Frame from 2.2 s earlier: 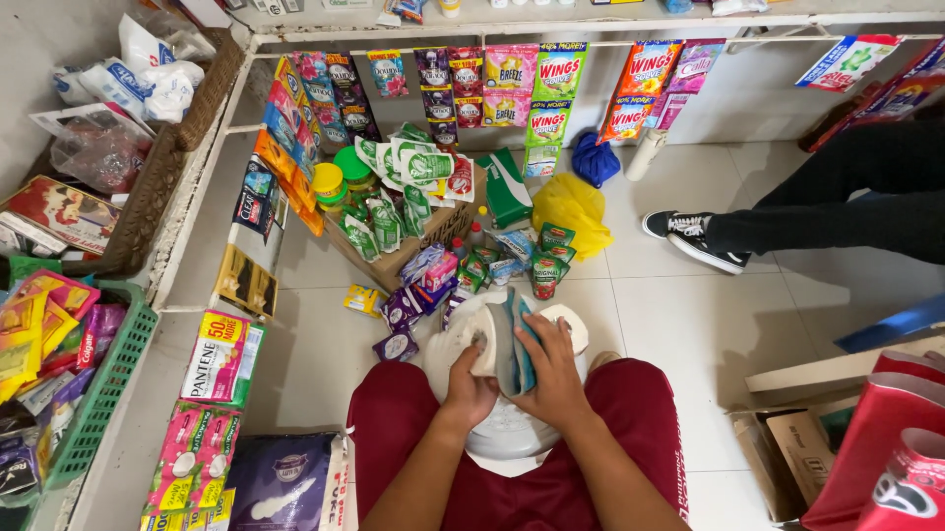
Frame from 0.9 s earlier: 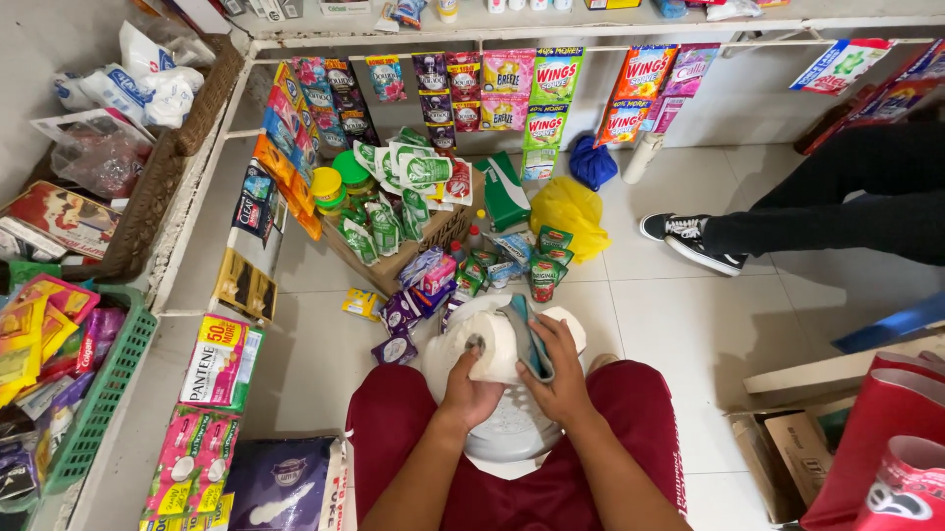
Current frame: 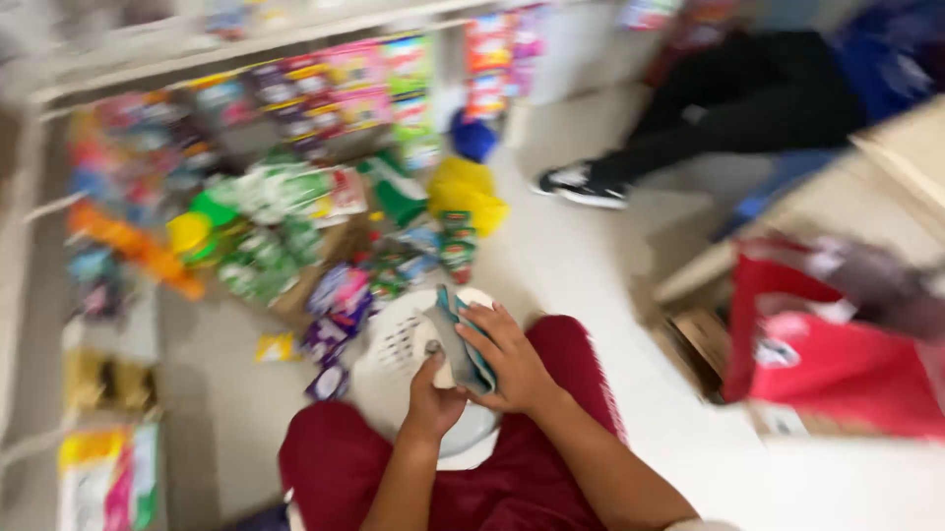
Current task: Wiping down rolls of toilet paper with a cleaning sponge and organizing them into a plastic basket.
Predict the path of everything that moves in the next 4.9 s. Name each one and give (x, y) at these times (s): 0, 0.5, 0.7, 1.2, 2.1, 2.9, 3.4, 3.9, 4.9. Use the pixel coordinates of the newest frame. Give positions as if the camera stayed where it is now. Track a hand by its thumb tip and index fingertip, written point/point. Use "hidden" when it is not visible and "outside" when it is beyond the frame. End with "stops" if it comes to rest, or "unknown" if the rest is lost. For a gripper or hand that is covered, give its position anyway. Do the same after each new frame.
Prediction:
white toilet paper roll: (442, 351) (613, 366) (595, 357) (398, 384) (421, 377) (431, 391) (420, 387) (417, 366) (400, 362)
teal and grey cleaning sponge: (462, 339) (670, 369) (663, 363) (436, 376) (449, 360) (451, 360) (437, 364) (436, 358) (430, 354)
left hand: (435, 346)/(448, 344) (603, 359)/(631, 354) (592, 355)/(613, 352) (391, 393)/(407, 367) (407, 391)/(430, 364) (412, 396)/(434, 373) (402, 386)/(422, 365) (416, 375)/(437, 357) (393, 369)/(414, 348)
right hand: (453, 392)/(457, 322) (648, 404)/(672, 359) (640, 412)/(668, 355) (462, 411)/(432, 353) (438, 419)/(444, 345) (457, 394)/(441, 344) (435, 422)/(431, 347) (437, 398)/(428, 347) (440, 380)/(435, 336)

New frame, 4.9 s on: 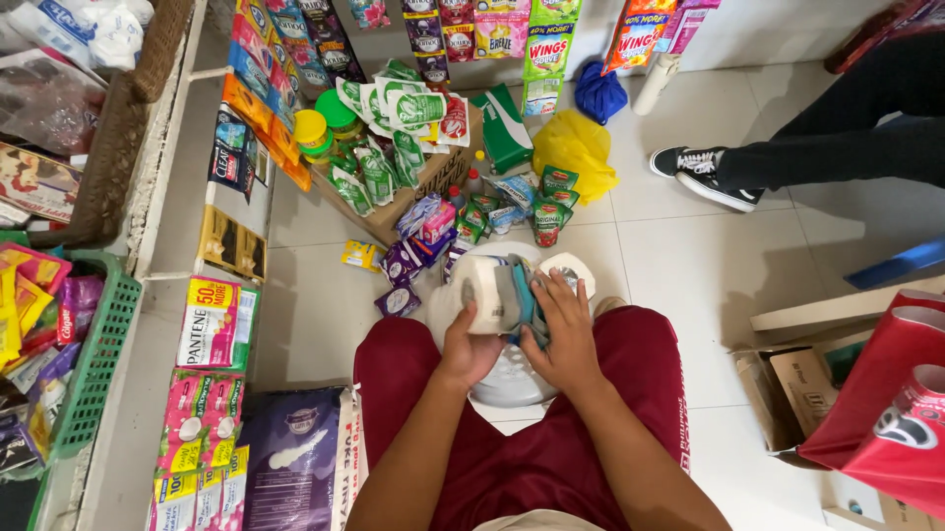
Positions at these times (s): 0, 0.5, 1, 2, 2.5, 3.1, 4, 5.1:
white toilet paper roll: (480, 295) (476, 296) (503, 304) (504, 327) (503, 326) (498, 317) (499, 305) (495, 309)
teal and grey cleaning sponge: (518, 298) (511, 296) (549, 297) (518, 307) (521, 313) (523, 311) (541, 298) (529, 302)
left hand: (473, 300)/(497, 287) (458, 297)/(488, 283) (483, 308)/(509, 295) (497, 315)/(516, 320) (500, 327)/(518, 317) (486, 321)/(513, 308) (479, 317)/(505, 296) (487, 313)/(512, 298)
right hand: (519, 327)/(529, 282) (507, 334)/(530, 278) (554, 315)/(562, 290) (517, 345)/(530, 303) (513, 351)/(529, 308) (514, 346)/(528, 305) (530, 333)/(542, 299) (522, 340)/(530, 303)

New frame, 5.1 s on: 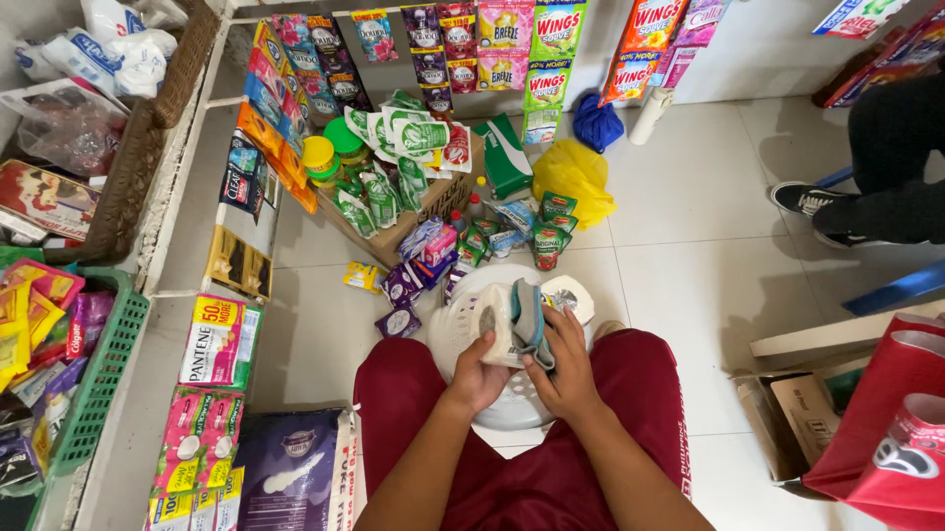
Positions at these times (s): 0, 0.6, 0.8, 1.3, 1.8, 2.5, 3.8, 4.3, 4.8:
white toilet paper roll: (496, 326) (496, 325) (496, 325) (500, 323) (498, 323) (496, 323) (503, 323) (515, 316) (510, 331)
teal and grey cleaning sponge: (529, 319) (529, 318) (530, 318) (539, 313) (534, 315) (532, 317) (537, 323) stops
left hand: (488, 329)/(513, 316) (487, 330)/(512, 315) (486, 330)/(512, 316) (486, 332)/(509, 315) (481, 329)/(508, 312) (481, 326)/(509, 312) (488, 327)/(514, 317) (494, 326)/(515, 314) (512, 342)/(508, 308)

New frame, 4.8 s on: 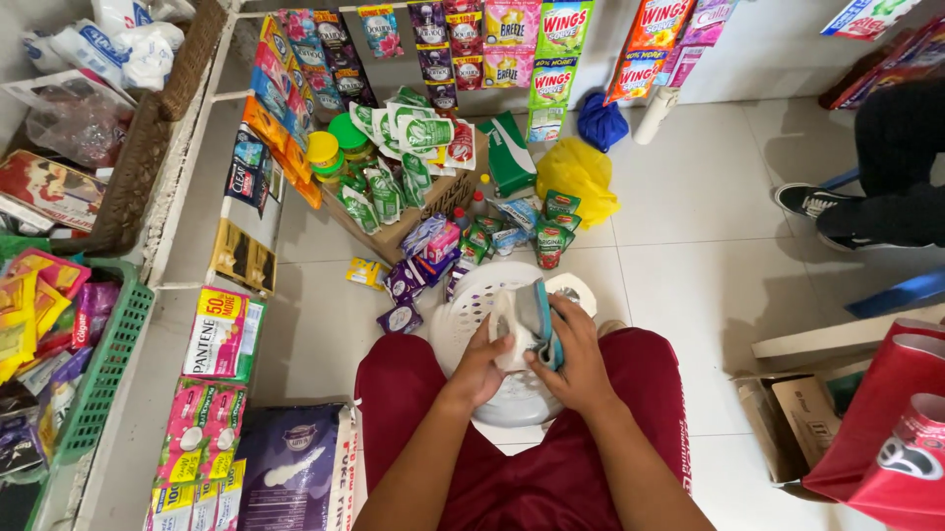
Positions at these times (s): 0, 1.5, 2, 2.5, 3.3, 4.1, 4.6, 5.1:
white toilet paper roll: (511, 329) (504, 346) (477, 376) (510, 410) (481, 376) (508, 360) (503, 356) (513, 344)
teal and grey cleaning sponge: (542, 322) (546, 329) (519, 374) (561, 421) (495, 364) (529, 341) (535, 340) (561, 339)
left hand: (513, 340)/(508, 307) (502, 355)/(504, 330) (482, 381)/(483, 350) (519, 411)/(539, 354) (508, 385)/(494, 347) (494, 343)/(512, 345) (488, 337)/(505, 340) (488, 339)/(514, 332)
right hand: (524, 354)/(539, 310) (530, 350)/(542, 312) (511, 415)/(515, 366) (542, 479)/(563, 404) (494, 408)/(503, 350) (515, 384)/(527, 341) (519, 378)/(523, 336) (538, 360)/(548, 319)

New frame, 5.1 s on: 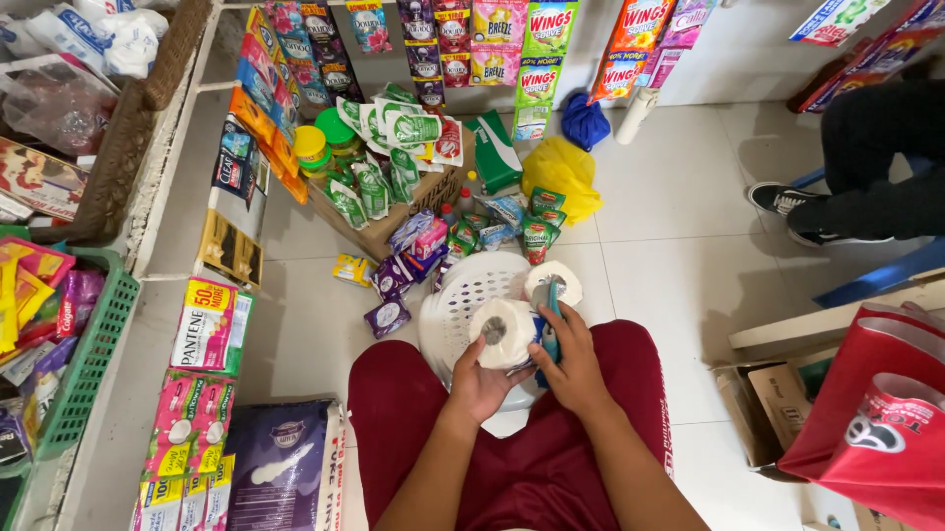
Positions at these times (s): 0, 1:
left hand: (479, 329)/(504, 323) (496, 334)/(520, 337)
right hand: (529, 349)/(538, 308) (524, 368)/(573, 318)

